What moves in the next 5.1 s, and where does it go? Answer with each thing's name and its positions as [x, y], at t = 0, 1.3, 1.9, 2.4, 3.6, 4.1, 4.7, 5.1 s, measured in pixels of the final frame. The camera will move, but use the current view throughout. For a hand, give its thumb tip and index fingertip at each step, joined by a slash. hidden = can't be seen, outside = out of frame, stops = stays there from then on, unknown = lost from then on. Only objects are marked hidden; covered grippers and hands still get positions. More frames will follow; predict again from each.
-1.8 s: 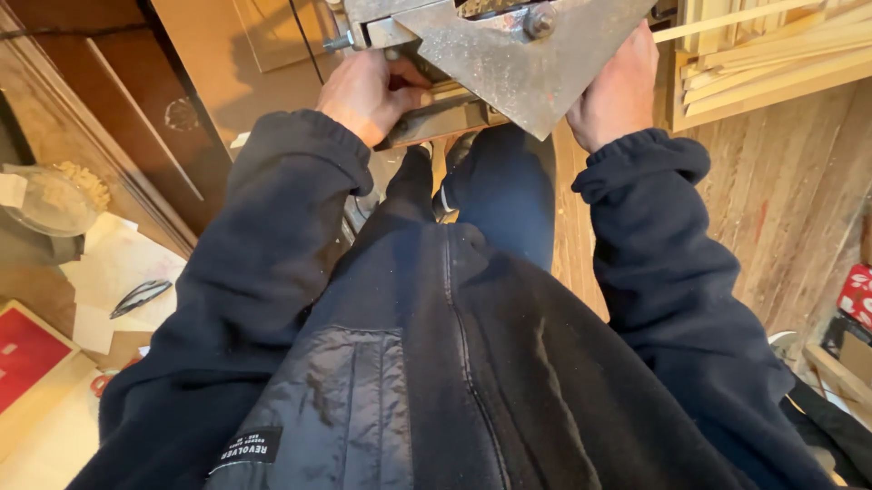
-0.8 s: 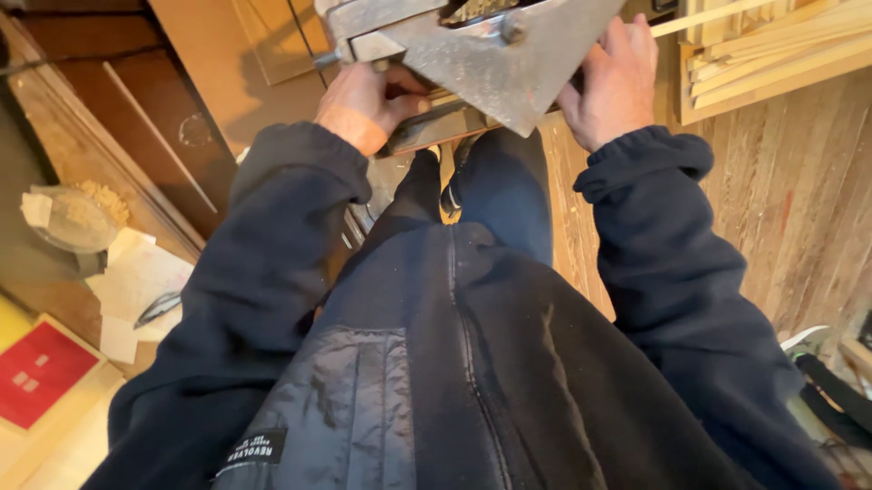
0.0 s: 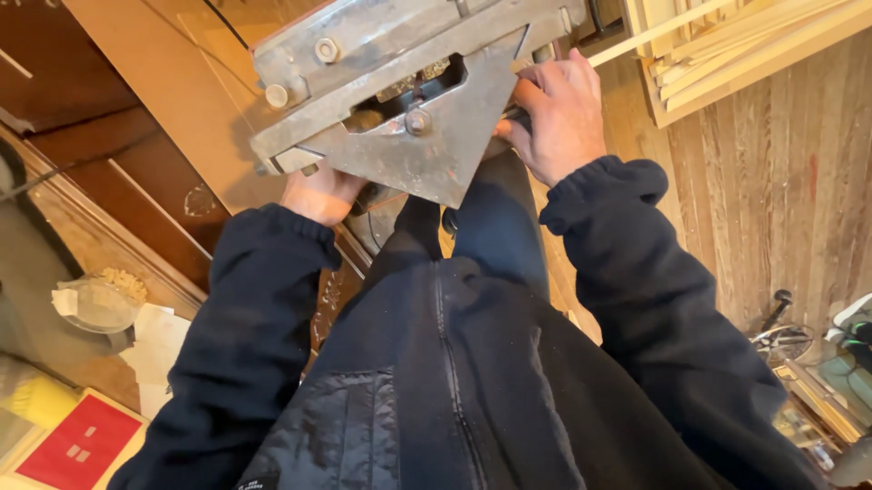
long wooden moulding strip: [620, 49] [604, 61] [619, 72] [679, 49] [687, 23] [647, 48] stops
small wooden block: hidden hidden hidden hidden [532, 111] [613, 111] hidden hidden
left hand: [370, 166]/[366, 148] [378, 158]/[374, 146] [393, 162]/[388, 149] [384, 156]/[381, 157] [375, 231]/[367, 226] [376, 234]/[369, 228] [375, 191]/[367, 184] [373, 197]/[364, 190]
right hand: [496, 128]/[515, 99] [497, 126]/[514, 100] [498, 124]/[497, 89] [524, 105]/[521, 90] [561, 102]/[558, 93] [610, 131]/[612, 112] [482, 188]/[461, 166] [454, 188]/[446, 174]

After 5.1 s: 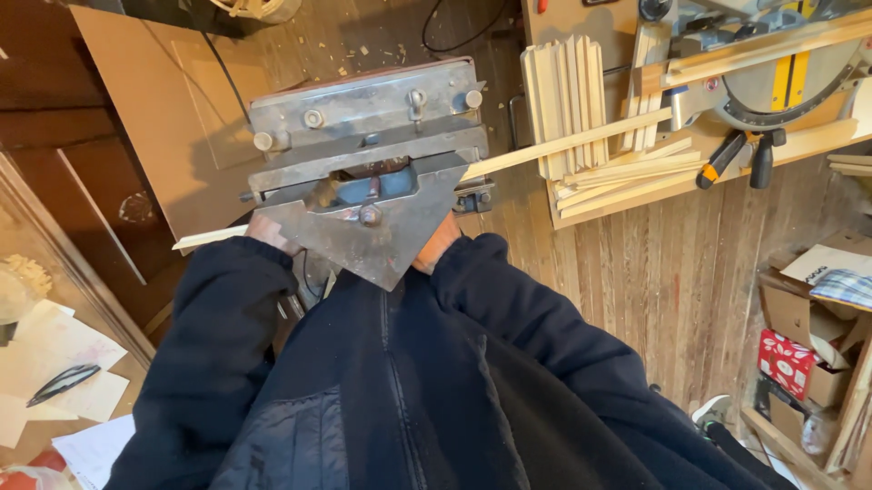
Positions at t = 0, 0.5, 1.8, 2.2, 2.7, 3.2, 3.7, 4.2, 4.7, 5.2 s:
long wooden moulding strip: [552, 147] [570, 142] [564, 145] [554, 147] [560, 143] [557, 147] [552, 147] [541, 147] [464, 187] [471, 197]
small wooden block: hidden hidden [393, 198] [409, 275] [521, 174] [384, 303] [332, 252] [334, 243] [344, 235] [349, 229]
left hand: [311, 227]/[303, 219] [340, 204]/[328, 202] [334, 205]/[324, 198] [333, 204]/[324, 198] [331, 203]/[328, 198] [331, 203]/[324, 196] [330, 199]/[321, 191] [329, 196]/[320, 188] [332, 194]/[328, 178] [333, 195]/[328, 179]
right hand: [387, 229]/[381, 216] [365, 239]/[362, 220] [402, 203]/[397, 178] [407, 258]/[394, 240] [532, 183]/[517, 146] [362, 290]/[360, 256] [319, 245]/[332, 194] [320, 236]/[331, 194] [335, 227]/[332, 194] [337, 222]/[336, 188]

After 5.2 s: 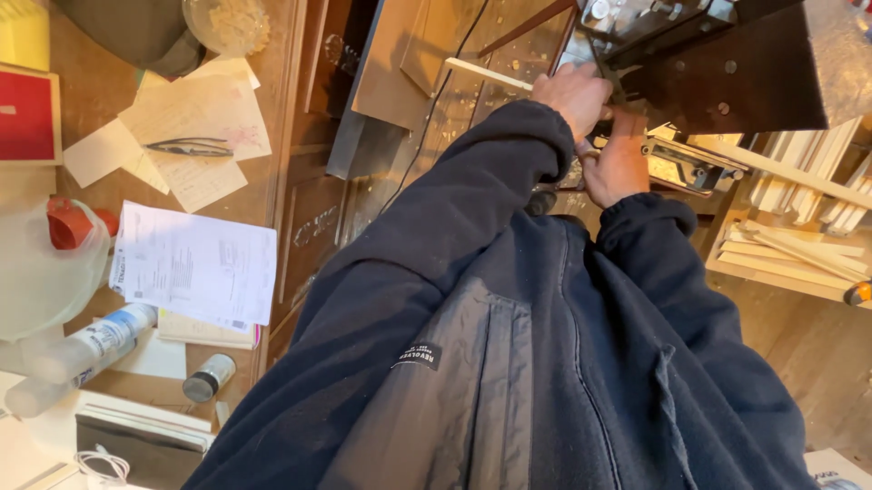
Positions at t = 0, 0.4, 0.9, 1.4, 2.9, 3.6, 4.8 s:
long wooden moulding strip: [777, 167] [821, 173] outside hidden [811, 147] [795, 149] outside
short mitred wooden moulding piece: hidden hidden [588, 105] [593, 108] [597, 111] [592, 112] [473, 166]
small wooden block: [589, 155] [595, 158] [604, 148] [603, 144] [605, 154] [605, 151] [564, 208]
left hand: [604, 114]/[603, 99] [593, 105]/[587, 100] [574, 102]/[584, 102] [573, 106]/[583, 106] [574, 102]/[586, 101] [566, 103]/[578, 103] [447, 177]/[468, 179]
right hand: [581, 143]/[610, 110] [587, 144]/[622, 111] [603, 132]/[626, 106] [605, 130]/[626, 110] [603, 139]/[634, 115] [603, 140]/[634, 114] [566, 219]/[574, 207]

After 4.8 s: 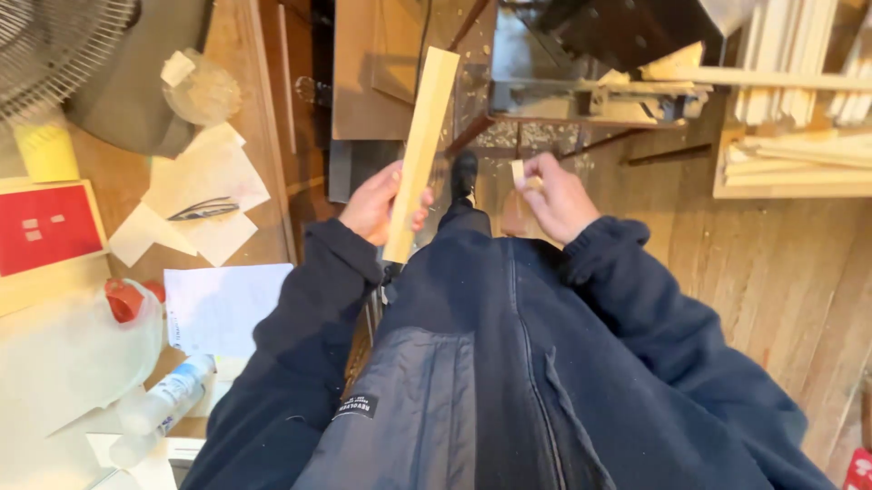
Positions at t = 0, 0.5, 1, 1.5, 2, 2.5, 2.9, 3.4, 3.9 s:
short mitred wooden moulding piece: [421, 152] [558, 216] [616, 285] [632, 209] [693, 126] [794, 183] [836, 173] [860, 184] [854, 180]
thin wooden slat: hidden hidden [601, 282] [698, 247] [801, 210] [762, 185] [796, 191] [817, 184] [817, 184]
small wooden block: [520, 174] [587, 292] [654, 309] [629, 281] [781, 246] [744, 196] [793, 196] [848, 201] [817, 207]
left hand: [398, 167]/[421, 167] [545, 262]/[554, 237] [590, 292]/[606, 266] [603, 273]/[616, 251] [697, 228]/[696, 192] [758, 224]/[743, 214] [798, 211]/[794, 191] [782, 209]/[774, 208] [783, 209]/[773, 208]
right hand: [525, 185]/[530, 171] [583, 294]/[588, 284] [644, 292]/[629, 284] [613, 277]/[602, 254] [774, 231]/[748, 229] [736, 182]/[724, 185] [789, 188]/[760, 190] [834, 194]/[811, 186] [810, 195]/[781, 191]

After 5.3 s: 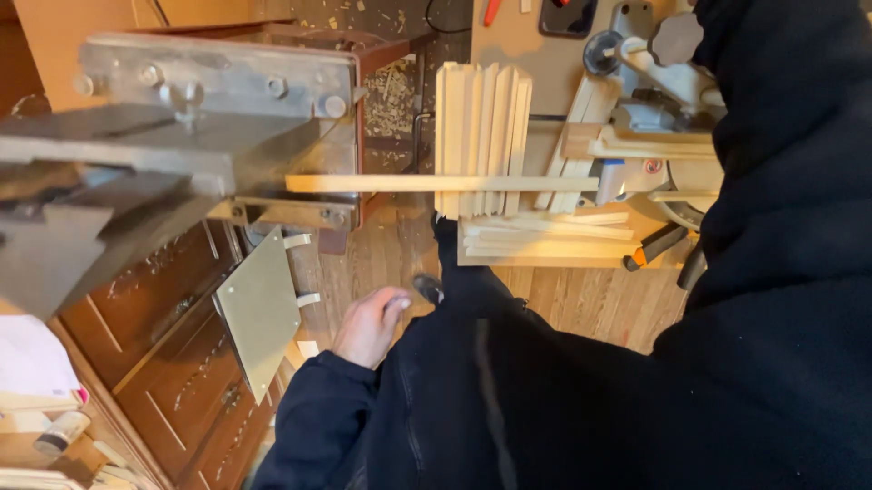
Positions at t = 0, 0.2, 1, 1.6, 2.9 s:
small wooden block: hidden hidden hidden outside [589, 26]
left hand: [402, 299]/[403, 293] [458, 199]/[470, 185] outside [578, 121]/[582, 111] [408, 348]/[400, 351]

